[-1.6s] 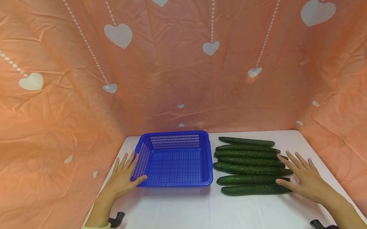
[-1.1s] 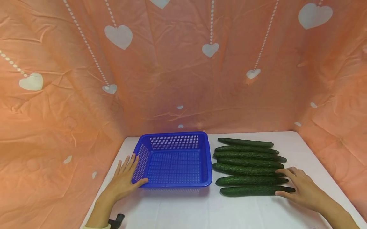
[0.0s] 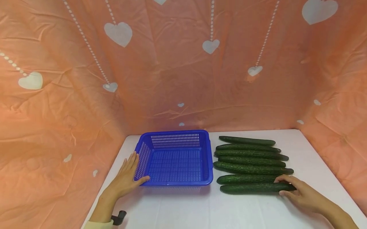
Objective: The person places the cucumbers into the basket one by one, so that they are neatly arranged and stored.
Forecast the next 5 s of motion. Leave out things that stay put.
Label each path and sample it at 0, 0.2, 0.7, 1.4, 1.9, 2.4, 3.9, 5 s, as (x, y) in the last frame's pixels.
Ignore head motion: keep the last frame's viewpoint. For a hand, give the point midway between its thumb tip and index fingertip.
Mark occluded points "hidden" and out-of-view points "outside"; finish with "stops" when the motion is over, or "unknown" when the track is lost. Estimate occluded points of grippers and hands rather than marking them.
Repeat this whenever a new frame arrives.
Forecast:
dark green cucumber: (257, 188) (258, 186) (257, 168) (207, 160) (181, 159) (172, 163) (174, 174) (174, 174)
right hand: (275, 188) (275, 184) (271, 168) (222, 158) (194, 157) (181, 162) (213, 154) (263, 180)

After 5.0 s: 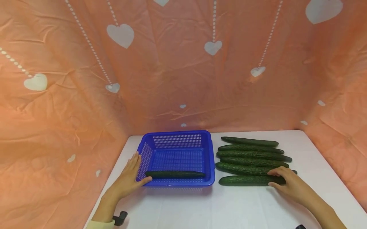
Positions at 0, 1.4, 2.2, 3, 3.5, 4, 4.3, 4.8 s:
dark green cucumber: (255, 181) (261, 173) (247, 155) (201, 156) (180, 166) (174, 171) (172, 173) (177, 178)
right hand: (266, 181) (277, 174) (260, 156) (214, 155) (193, 164) (182, 169) (179, 171) (184, 165)

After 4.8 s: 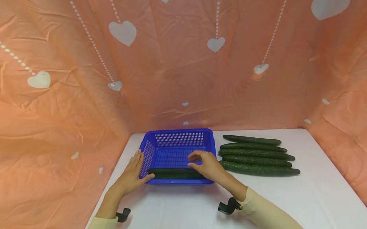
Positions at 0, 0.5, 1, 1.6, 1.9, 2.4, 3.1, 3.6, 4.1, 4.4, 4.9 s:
dark green cucumber: (259, 170) (259, 170) (259, 170) (259, 170) (258, 170) (257, 171) (257, 169) (262, 158) (250, 148) (232, 146) (204, 146)
right hand: (186, 163) (212, 156) (239, 158) (265, 168) (270, 171) (272, 174) (274, 173) (281, 162) (268, 152) (250, 148) (221, 145)

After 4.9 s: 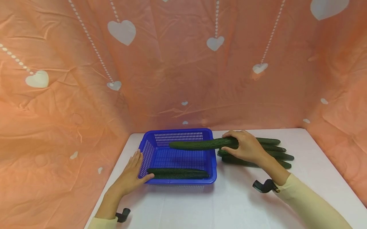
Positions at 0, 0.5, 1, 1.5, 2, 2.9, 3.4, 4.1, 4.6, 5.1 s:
dark green cucumber: (204, 145) (180, 153) (176, 157) (178, 155) (177, 155) (181, 160) stops
dark green cucumber: (252, 163) (252, 163) (252, 163) (252, 163) (252, 163) (252, 163) (252, 163) (255, 161) (255, 164) (258, 158)
right hand: (221, 144) (195, 150) (189, 154) (188, 156) (187, 156) (209, 143) (239, 148) (266, 166) (269, 169) (273, 161)

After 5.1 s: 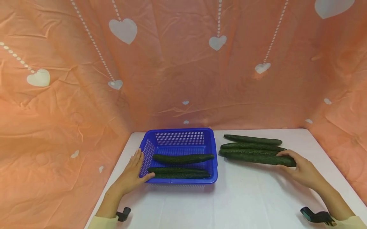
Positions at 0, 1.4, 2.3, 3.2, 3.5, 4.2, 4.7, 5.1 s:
dark green cucumber: (260, 158) (197, 138) (184, 143) (179, 157) stops
right hand: (275, 161) (209, 139) (190, 144) (187, 152) (198, 143) (240, 145) (264, 155) (276, 157)

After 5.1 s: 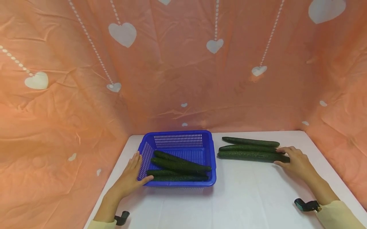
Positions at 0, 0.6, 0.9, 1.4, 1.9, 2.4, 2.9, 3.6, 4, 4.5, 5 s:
dark green cucumber: (255, 156) (255, 159) (255, 160) (257, 156) (251, 145) (216, 143) (191, 143) (180, 146) (181, 155) stops
right hand: (274, 158) (272, 163) (273, 167) (276, 164) (269, 156) (234, 149) (205, 148) (190, 151) (191, 147) (216, 145) (246, 146)

